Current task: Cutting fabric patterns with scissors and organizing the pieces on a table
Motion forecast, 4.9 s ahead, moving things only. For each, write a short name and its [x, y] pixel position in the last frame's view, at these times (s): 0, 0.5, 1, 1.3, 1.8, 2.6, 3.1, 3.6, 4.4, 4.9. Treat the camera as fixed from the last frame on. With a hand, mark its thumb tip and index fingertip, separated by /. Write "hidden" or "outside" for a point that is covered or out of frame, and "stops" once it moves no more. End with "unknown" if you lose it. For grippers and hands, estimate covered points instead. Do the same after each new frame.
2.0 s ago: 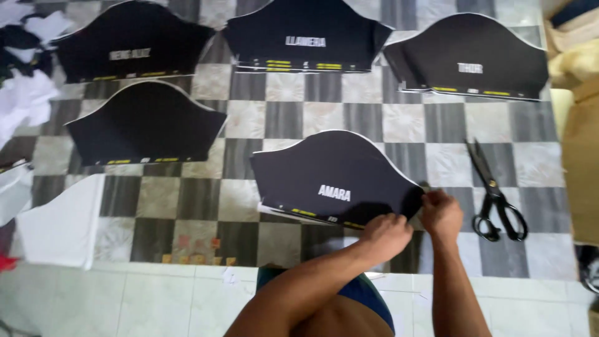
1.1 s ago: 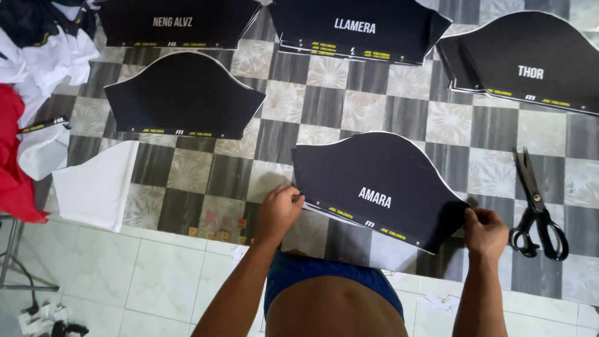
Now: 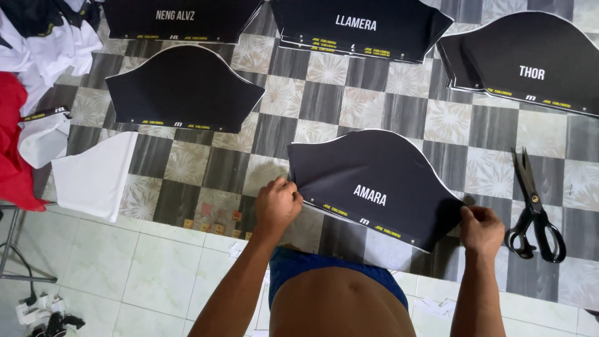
left hand: [292, 194]/[289, 199] [293, 186]/[291, 187] [294, 153]/[293, 151] [292, 152]/[291, 151] [290, 153]/[293, 154] [287, 154]/[287, 151] [289, 150]/[290, 149] [285, 149]/[289, 151] [289, 149]/[286, 151] [287, 149]/[282, 151]
right hand: [465, 209]/[467, 210] [464, 208]/[467, 211] [465, 209]/[471, 210] [462, 208]/[470, 208] [460, 206]/[466, 208] [459, 212]/[464, 211] [463, 210]/[469, 211] [463, 208]/[468, 208] [443, 231]/[449, 230] [441, 232]/[448, 231]

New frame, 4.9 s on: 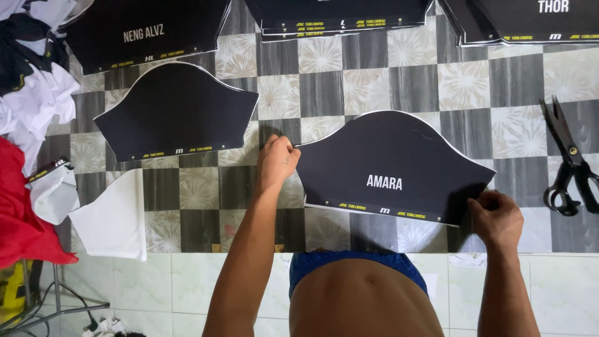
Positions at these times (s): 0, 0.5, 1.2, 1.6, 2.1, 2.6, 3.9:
black AMARA sleeve piece with white back: [388, 168] [387, 169] [387, 169] [386, 171] [381, 170] [377, 163] [375, 165]
left hand: [294, 150]/[290, 153] [302, 201]/[298, 202] [302, 201]/[299, 206] [300, 204]/[297, 210] [292, 159]/[288, 151] [379, 189]/[378, 182] [338, 200]/[331, 195]
right hand: [471, 201]/[478, 198] [464, 222]/[470, 219] [462, 222]/[462, 221] [461, 223]/[462, 221] [487, 174]/[504, 166] [477, 171]/[487, 163] [336, 151]/[337, 148]

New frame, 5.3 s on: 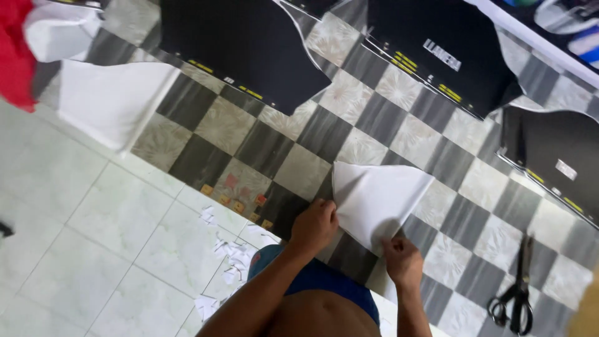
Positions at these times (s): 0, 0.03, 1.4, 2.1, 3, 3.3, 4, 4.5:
black AMARA sleeve piece with white back: [376, 199] [376, 198] [131, 101] [121, 102] [121, 97] [136, 105] [104, 108] [53, 31]
left hand: [335, 213]/[332, 214] [336, 213]/[333, 215] [79, 104]/[86, 102] [57, 114]/[67, 111] [71, 112]/[69, 105] [83, 126]/[81, 121] [65, 120]/[69, 124] [16, 8]/[21, 19]
right hand: [383, 239]/[388, 247] [383, 238]/[389, 250] [135, 143]/[145, 137] [129, 158]/[142, 151] [115, 146]/[117, 153] [126, 160]/[134, 170] [101, 154]/[97, 166] [96, 80]/[92, 87]

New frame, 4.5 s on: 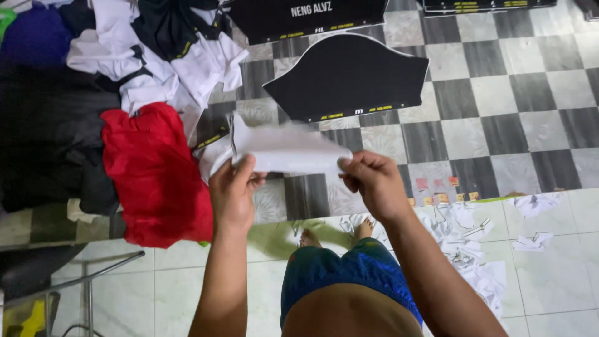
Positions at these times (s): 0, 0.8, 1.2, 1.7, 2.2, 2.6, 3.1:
black AMARA sleeve piece with white back: [288, 152] [291, 181] [282, 185] [289, 180] [298, 183] [292, 185] [292, 182]
left hand: [253, 156]/[252, 163] [267, 212]/[261, 216] [324, 216]/[316, 214] [327, 220]/[328, 201] [285, 191]/[284, 187] [246, 170]/[243, 166] [250, 169]/[242, 160]
right hand: [343, 162]/[343, 170] [320, 207]/[330, 211] [290, 155]/[300, 151] [335, 146]/[336, 147] [329, 141]/[334, 135] [333, 139]/[334, 134] [330, 135]/[333, 127]

